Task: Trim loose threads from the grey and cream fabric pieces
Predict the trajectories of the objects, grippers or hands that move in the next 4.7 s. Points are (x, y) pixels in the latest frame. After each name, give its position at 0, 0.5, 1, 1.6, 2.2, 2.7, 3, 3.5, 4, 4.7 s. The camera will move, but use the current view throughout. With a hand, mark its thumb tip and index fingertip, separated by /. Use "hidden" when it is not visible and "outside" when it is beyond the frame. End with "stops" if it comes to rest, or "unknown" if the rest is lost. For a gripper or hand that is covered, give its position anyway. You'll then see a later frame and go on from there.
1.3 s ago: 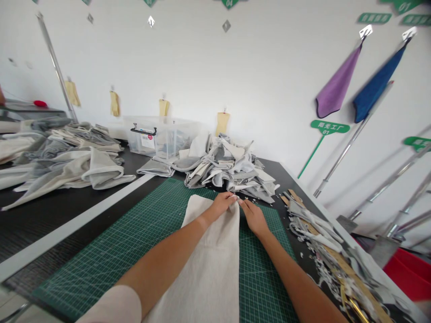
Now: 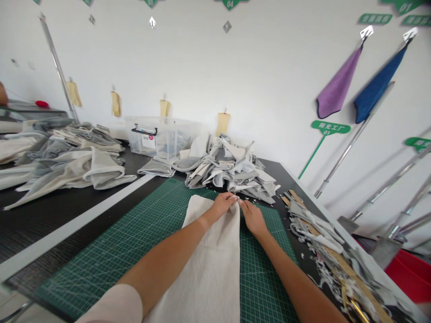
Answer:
cream fabric piece: (207, 265) (208, 265) (208, 265) (208, 264) (224, 251) (235, 224) (226, 198) (232, 184) (249, 189) (253, 197)
blue thread snips: (242, 201) (245, 202) (251, 206) hidden hidden hidden hidden hidden hidden hidden
left hand: (238, 197)/(238, 200) (239, 199)/(239, 202) (240, 200)/(240, 202) (240, 198)/(241, 200) (246, 166)/(249, 168) (216, 121)/(218, 122) (189, 105)/(195, 106) (189, 112)/(192, 116) (193, 128)/(193, 129) (190, 136)/(192, 137)
right hand: (242, 201)/(242, 211) (248, 199)/(244, 209) (247, 204)/(250, 209) (242, 198)/(238, 200) (246, 193)/(237, 186) (252, 209)/(242, 200) (267, 214)/(255, 202) (296, 195)/(291, 196) (324, 171)/(317, 170) (334, 169)/(324, 170)

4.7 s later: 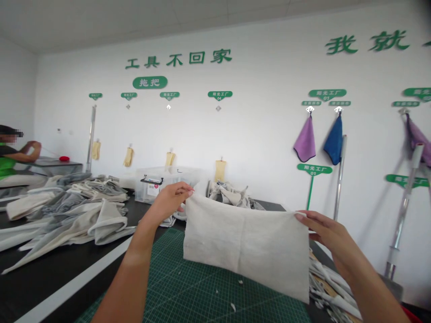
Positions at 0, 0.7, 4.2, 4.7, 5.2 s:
cream fabric piece: (244, 242) (254, 283) (92, 222) stops
grey fabric piece: (168, 221) (168, 221) (186, 214) (220, 254) (224, 260)
left hand: (193, 193)/(194, 192) (260, 251)/(263, 250) (192, 199)/(192, 200) (240, 238)/(234, 238) (238, 228)/(242, 240)
right hand: (299, 214)/(297, 214) (263, 230)/(256, 231) unknown

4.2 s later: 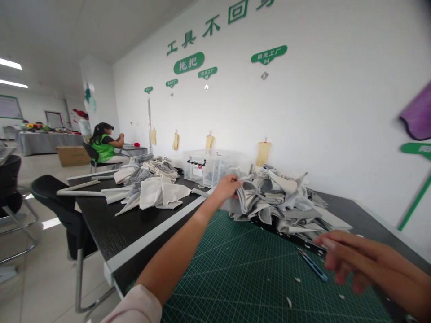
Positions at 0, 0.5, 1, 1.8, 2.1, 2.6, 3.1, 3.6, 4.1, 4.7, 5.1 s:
grey fabric piece: (236, 197) (293, 255) (313, 270) (317, 272) (318, 274) (329, 285) (339, 244) (358, 237) hidden (281, 307) (277, 321)
left hand: (242, 182)/(241, 183) (319, 242)/(305, 237) (322, 230)/(323, 245) (325, 236)/(320, 249) (329, 237)/(321, 248) (321, 227)/(324, 245) (274, 188)/(267, 192) (286, 184)/(282, 193) (283, 155)/(277, 159) (255, 226)/(252, 222) (264, 245)/(265, 236)

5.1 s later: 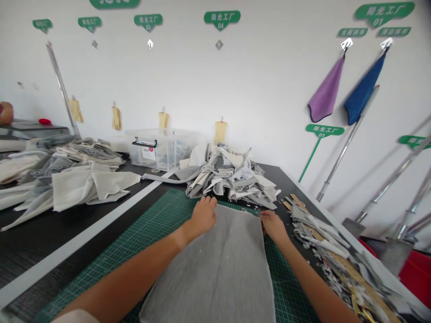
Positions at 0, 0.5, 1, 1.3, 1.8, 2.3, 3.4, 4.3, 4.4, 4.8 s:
grey fabric piece: (219, 267) (214, 269) (214, 269) (215, 270) (215, 271) (216, 275) (219, 285) (218, 281) stops
blue thread snips: hidden (259, 218) (247, 217) (251, 216) (258, 215) (258, 219) (256, 213) (256, 219) stops
left hand: (214, 213)/(215, 206) (209, 221)/(211, 213) (223, 214)/(223, 208) (234, 217)/(233, 209) (237, 214)/(232, 213) (243, 217)/(241, 214) (242, 218)/(245, 211) (243, 211)/(242, 215) (243, 213)/(243, 215) (242, 220)/(245, 213)
right hand: (263, 217)/(260, 215) (256, 219)/(256, 221) (246, 219)/(249, 217) (250, 217)/(250, 219) (259, 222)/(262, 223) (259, 225)/(262, 226) (260, 217)/(258, 216) (254, 219)/(256, 222) (256, 219)/(256, 221) (259, 218)/(258, 219)

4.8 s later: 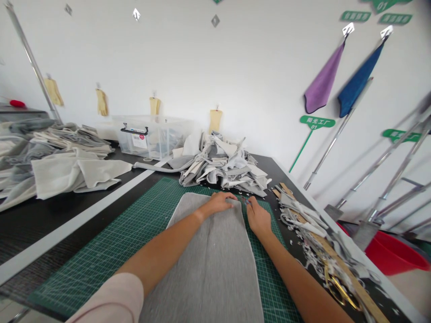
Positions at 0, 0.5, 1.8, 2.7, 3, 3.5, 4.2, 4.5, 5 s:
left hand: (234, 206)/(237, 199) (236, 205)/(236, 202) (237, 199)/(237, 199) stops

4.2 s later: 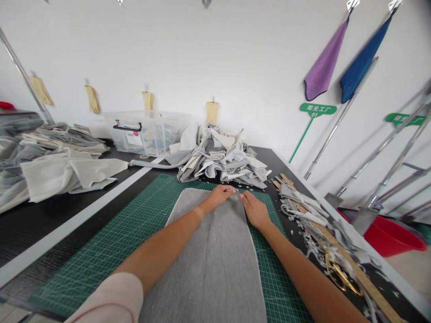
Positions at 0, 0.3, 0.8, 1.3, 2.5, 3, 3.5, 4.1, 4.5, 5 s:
blue thread snips: (242, 195) (242, 195) (242, 195) (242, 195) (258, 193) (265, 188) (229, 182) (212, 185) stops
left hand: (235, 191)/(236, 192) (235, 192)/(236, 193) (235, 192)/(235, 196) (237, 192)/(237, 195) (205, 195)/(205, 194) (197, 190)/(199, 188) (196, 192)/(193, 194) (201, 185)/(203, 187) stops
right hand: (243, 196)/(243, 203) (243, 196)/(244, 203) (242, 196)/(243, 203) (243, 196)/(244, 203) (257, 196)/(257, 197) (262, 191)/(260, 196) (226, 186)/(226, 190) (207, 188)/(208, 188) stops

